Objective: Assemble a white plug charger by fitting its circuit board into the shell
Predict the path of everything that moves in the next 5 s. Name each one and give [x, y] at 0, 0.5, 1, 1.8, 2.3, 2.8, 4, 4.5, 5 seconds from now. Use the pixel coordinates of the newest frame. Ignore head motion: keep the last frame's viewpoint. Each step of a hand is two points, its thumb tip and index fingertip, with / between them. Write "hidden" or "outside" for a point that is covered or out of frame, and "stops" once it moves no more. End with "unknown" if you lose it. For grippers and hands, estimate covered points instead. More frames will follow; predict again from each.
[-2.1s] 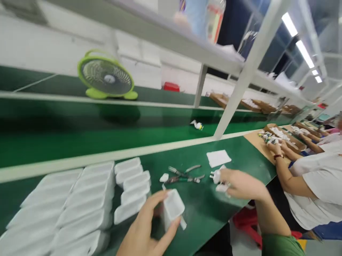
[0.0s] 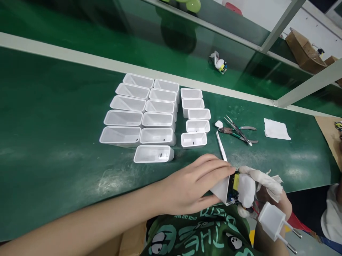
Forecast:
white charger shell: [222, 189] [222, 188] [222, 188] [221, 186] [226, 176] [223, 180] [223, 176] hidden hidden
circuit board with wired white plug cap: [246, 192] hidden hidden [226, 198] [220, 172] [218, 187] [219, 178] hidden hidden
left hand: [224, 192]/[236, 172] [224, 195]/[235, 172] [224, 193]/[234, 171] [211, 206]/[240, 166] [221, 178]/[220, 165] [210, 192]/[210, 210] [232, 198]/[224, 166] [165, 218]/[191, 163] [168, 218]/[197, 166]

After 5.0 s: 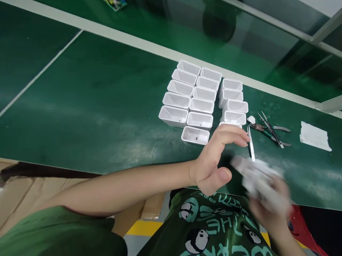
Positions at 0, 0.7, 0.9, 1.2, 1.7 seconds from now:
white charger shell: hidden [269, 174] [268, 172] [252, 170] [265, 177]
circuit board with wired white plug cap: hidden [267, 149] [268, 149] [274, 171] [253, 176]
left hand: [234, 188]/[250, 153] [255, 184]/[276, 155] [254, 182]/[275, 153] [263, 217]/[267, 149] [258, 223]/[263, 161]

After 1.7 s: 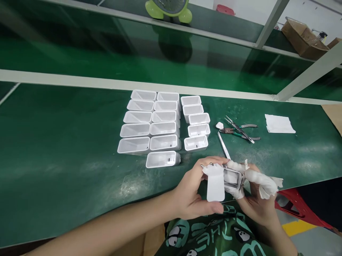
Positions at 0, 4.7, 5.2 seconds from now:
white charger shell: [231, 178] [224, 171] [224, 171]
circuit board with wired white plug cap: [220, 181] [208, 182] [208, 181]
left hand: [222, 228]/[223, 165] outside/[211, 167] outside/[211, 166]

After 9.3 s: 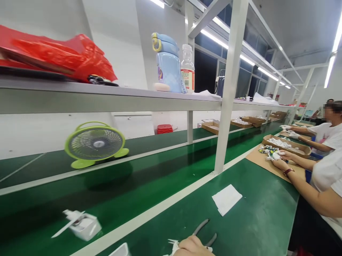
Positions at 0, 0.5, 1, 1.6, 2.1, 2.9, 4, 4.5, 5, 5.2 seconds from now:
dark metal tweezers: hidden hidden [181, 243] [192, 244] [184, 243] [187, 244] [185, 246] stops

